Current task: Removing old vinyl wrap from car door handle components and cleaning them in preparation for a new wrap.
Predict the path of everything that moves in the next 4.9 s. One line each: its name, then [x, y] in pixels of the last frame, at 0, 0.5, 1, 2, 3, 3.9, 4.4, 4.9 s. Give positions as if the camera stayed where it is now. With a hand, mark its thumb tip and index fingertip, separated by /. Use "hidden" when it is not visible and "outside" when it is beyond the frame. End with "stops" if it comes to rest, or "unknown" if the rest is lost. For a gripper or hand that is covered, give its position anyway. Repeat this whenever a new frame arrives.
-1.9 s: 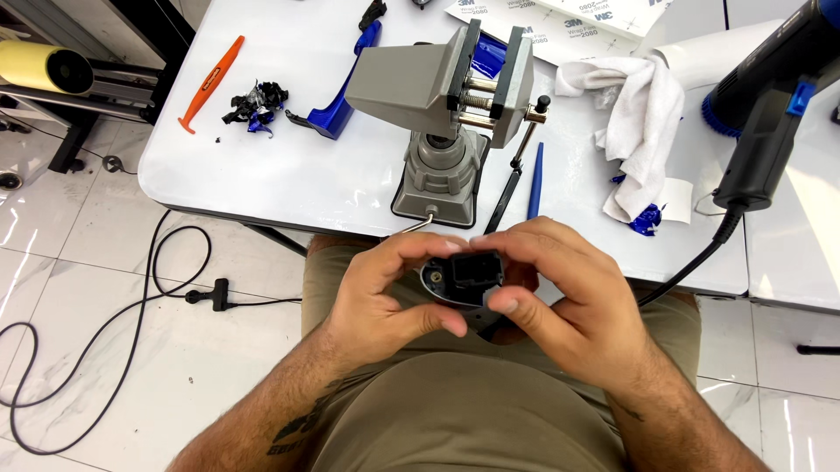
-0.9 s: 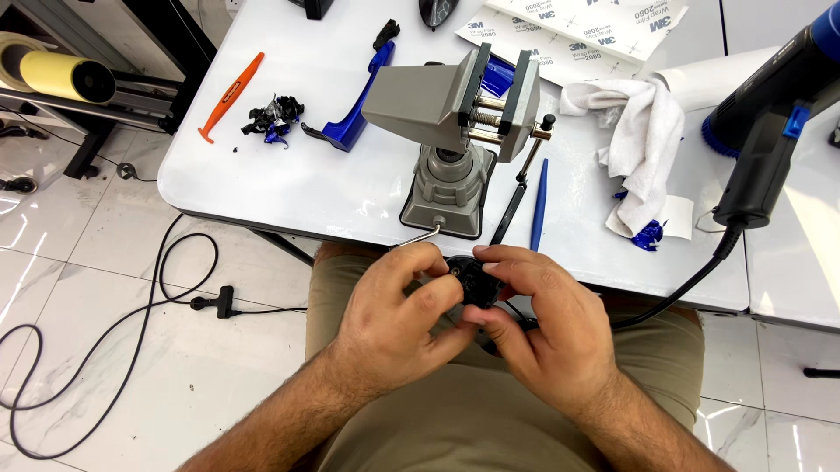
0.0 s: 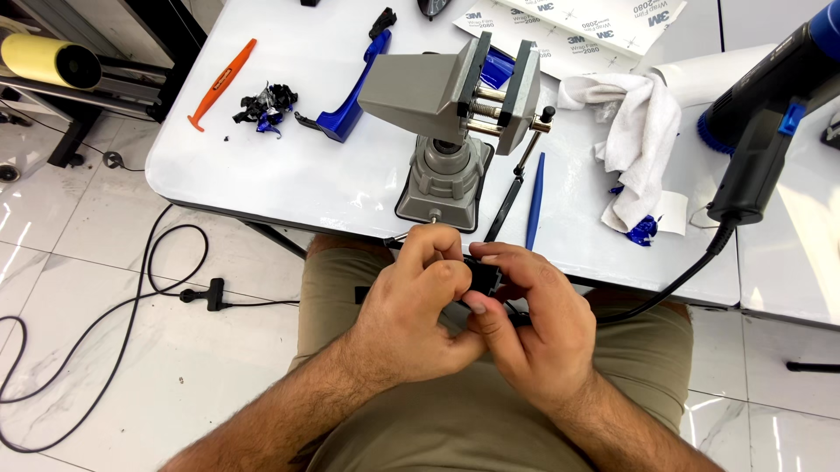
dark door handle end cap with blue edge: [469, 275] [454, 295] [462, 300] [443, 285] [428, 306] [434, 320] [438, 325] [438, 331]
black plastic cap insert: [482, 277] [485, 297] [494, 308] [466, 297] [452, 323] [465, 336] [466, 340] [469, 346]
blue plastic pry tool: [535, 208] [535, 208] [535, 208] [535, 208] [682, 355] [561, 405] [565, 393] [592, 426]
left hand: [480, 306]/[453, 296] [483, 337]/[448, 239] [475, 335]/[481, 264] [444, 321]/[454, 254] [427, 343]/[440, 283] [477, 369]/[446, 296] [479, 372]/[450, 299] [485, 379]/[453, 303]
right hand: [475, 294]/[485, 260] [501, 330]/[506, 278] [493, 344]/[499, 281] [556, 238]/[551, 233] [739, 371]/[710, 343] [579, 430]/[545, 401] [569, 404]/[534, 383] [631, 439]/[602, 432]

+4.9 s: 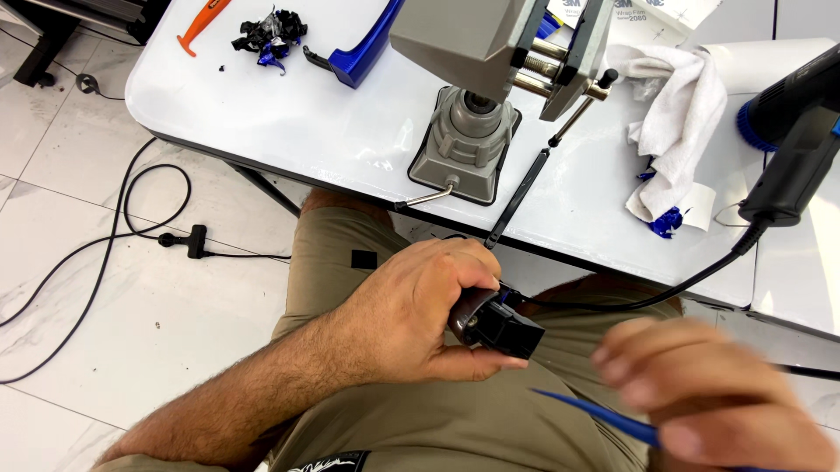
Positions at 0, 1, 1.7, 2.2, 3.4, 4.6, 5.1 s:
dark door handle end cap with blue edge: [471, 311] [472, 343] [474, 334] [489, 334] [470, 424] [466, 387] [458, 379]
black plastic cap insert: [505, 330] [501, 365] [510, 356] [518, 351] [504, 435] [495, 406] [488, 395]
blue plastic pry tool: [656, 437] [609, 369] [585, 344] [580, 365] [548, 451] [669, 437] [599, 424]
left hand: [518, 367]/[494, 282] [505, 403]/[496, 316] [522, 394]/[505, 302] [511, 376]/[514, 300] outside/[496, 392] [481, 430]/[499, 366] [473, 422]/[486, 357]
right hand: [695, 453]/[662, 442] [569, 380]/[557, 351] [552, 349]/[551, 324] [498, 396]/[531, 340] [505, 459]/[508, 412] [691, 461]/[612, 426] [604, 468]/[577, 439]

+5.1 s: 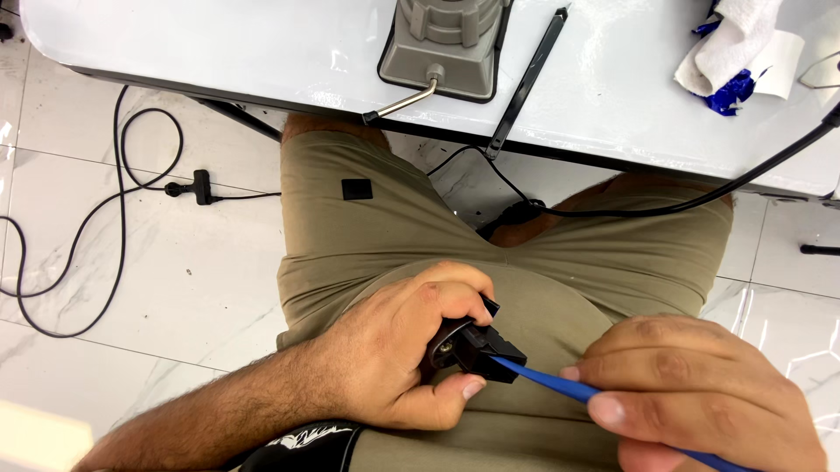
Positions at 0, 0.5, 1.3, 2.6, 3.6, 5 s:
dark door handle end cap with blue edge: [450, 338] [451, 336] [456, 305] [460, 331] [476, 320] [447, 205]
black plastic cap insert: [487, 354] [488, 352] [491, 311] [494, 347] [653, 298] [625, 35]
blue plastic pry tool: [623, 409] [616, 403] [640, 383] [592, 387] [785, 360] [655, 92]
left hand: [472, 383]/[481, 311] [473, 378]/[481, 308] [487, 335]/[476, 273] [483, 373]/[489, 297] [490, 373]/[498, 284] [456, 259]/[459, 165]
right hand: [629, 445]/[595, 408] [622, 446]/[585, 404] [630, 370]/[609, 340] [501, 381]/[521, 317] [667, 344]/[683, 251] [655, 101]/[656, 74]

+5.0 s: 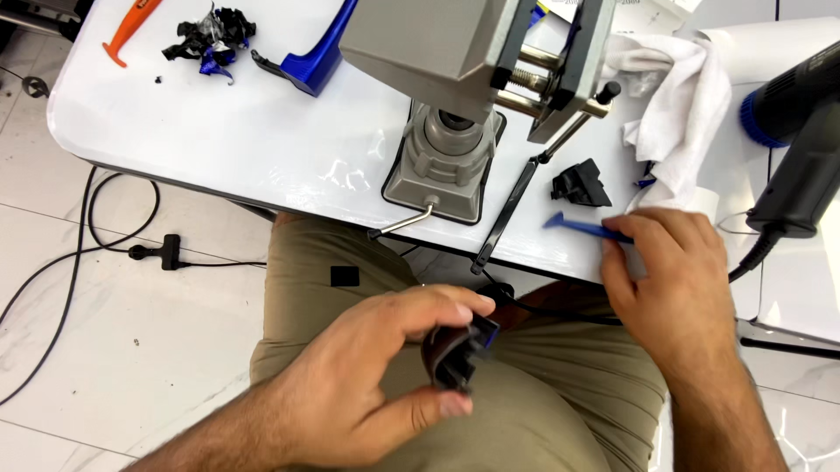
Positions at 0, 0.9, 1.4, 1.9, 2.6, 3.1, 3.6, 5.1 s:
dark door handle end cap with blue edge: [457, 351] [515, 349] [541, 314] [557, 342] [518, 342] [515, 330] [507, 341] [452, 336]
white cleaning cloth: [677, 111] [677, 111] [677, 111] [677, 111] [677, 111] [677, 111] [677, 111] [669, 135]
left hand: [465, 404]/[466, 315] [418, 344]/[435, 326] [338, 307]/[307, 260] [485, 398]/[481, 326] [511, 370]/[519, 383] [506, 375]/[478, 356] [486, 345]/[477, 355] [448, 385]/[465, 301]
right hand: [612, 242]/[611, 222] [542, 372]/[494, 312] [574, 309]/[516, 308] [597, 345]/[526, 321] [542, 352]/[499, 316] [552, 344]/[494, 312] [526, 354]/[484, 318] [653, 51]/[654, 13]

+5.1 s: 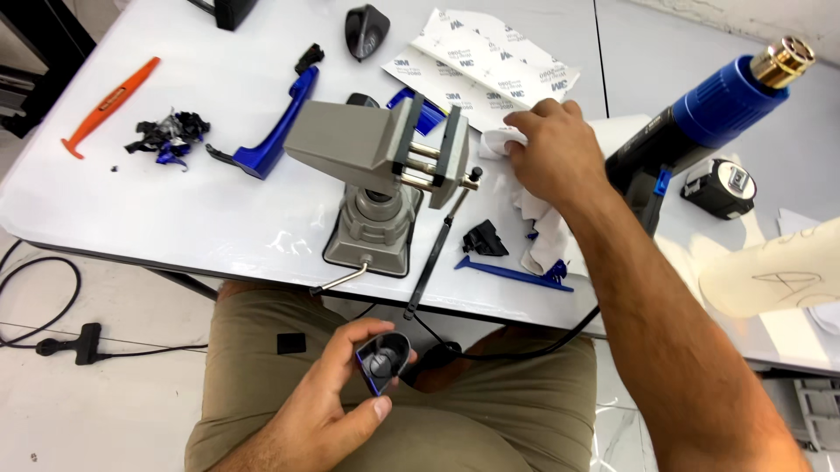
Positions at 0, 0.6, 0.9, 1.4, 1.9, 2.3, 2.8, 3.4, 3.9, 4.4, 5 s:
dark door handle end cap with blue edge: [382, 361] [370, 356] [414, 400] [448, 363] [429, 353] [426, 409] [435, 416] [431, 417] [434, 411] [436, 465] [424, 440]
white cleaning cloth: [541, 197] [686, 144] [648, 417] [514, 467] [542, 407] [489, 431] [490, 438] [477, 438] [475, 430] [469, 420] [461, 425]
left hand: [380, 403]/[391, 330] [393, 382]/[388, 326] [481, 440]/[439, 364] [496, 401]/[481, 357] [467, 394]/[449, 338] [462, 468]/[438, 390] [466, 449]/[429, 382] outside/[448, 368] [454, 442]/[421, 390] outside/[432, 465] outside/[441, 431]
right hand: [511, 142]/[508, 118] outside/[831, 28] [554, 366]/[547, 373] [555, 434]/[509, 440] [603, 366]/[569, 333] [476, 417]/[466, 419] [493, 416]/[482, 408] [462, 437]/[458, 421] [445, 439]/[460, 423] [472, 429]/[467, 432] [472, 436]/[464, 438]

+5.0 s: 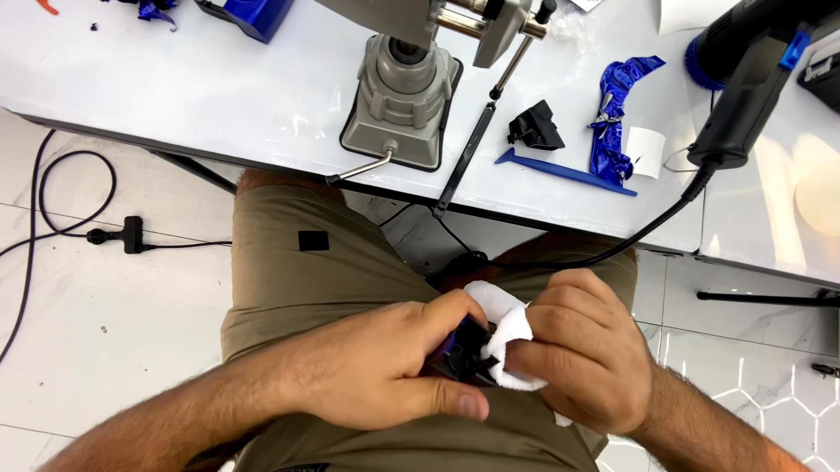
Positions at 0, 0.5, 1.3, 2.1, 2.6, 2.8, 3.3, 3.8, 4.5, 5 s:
dark door handle end cap with blue edge: [465, 353] [464, 339] [454, 355] [455, 365] [458, 369] [461, 360] [466, 362] [459, 345] [465, 338] [458, 316]
white cleaning cloth: [511, 341] [540, 327] [498, 327] [486, 329] [481, 316] [492, 320] [496, 319] [521, 338] [507, 316] [496, 312]
left hand: [485, 412]/[482, 343] [472, 384]/[469, 319] [447, 387]/[473, 340] [451, 401]/[466, 343] [457, 405]/[468, 346] [466, 401]/[467, 337] [471, 392]/[468, 351] [452, 370]/[474, 309] [452, 333]/[469, 295] [443, 328]/[452, 274]
right hand: [522, 354]/[511, 353] [538, 339]/[526, 305] [491, 366]/[488, 330] [513, 342]/[475, 340] [500, 341]/[480, 343] [493, 362]/[499, 357] [500, 378]/[504, 365] [547, 388]/[521, 367] [501, 366]/[496, 356] [481, 336]/[481, 327]

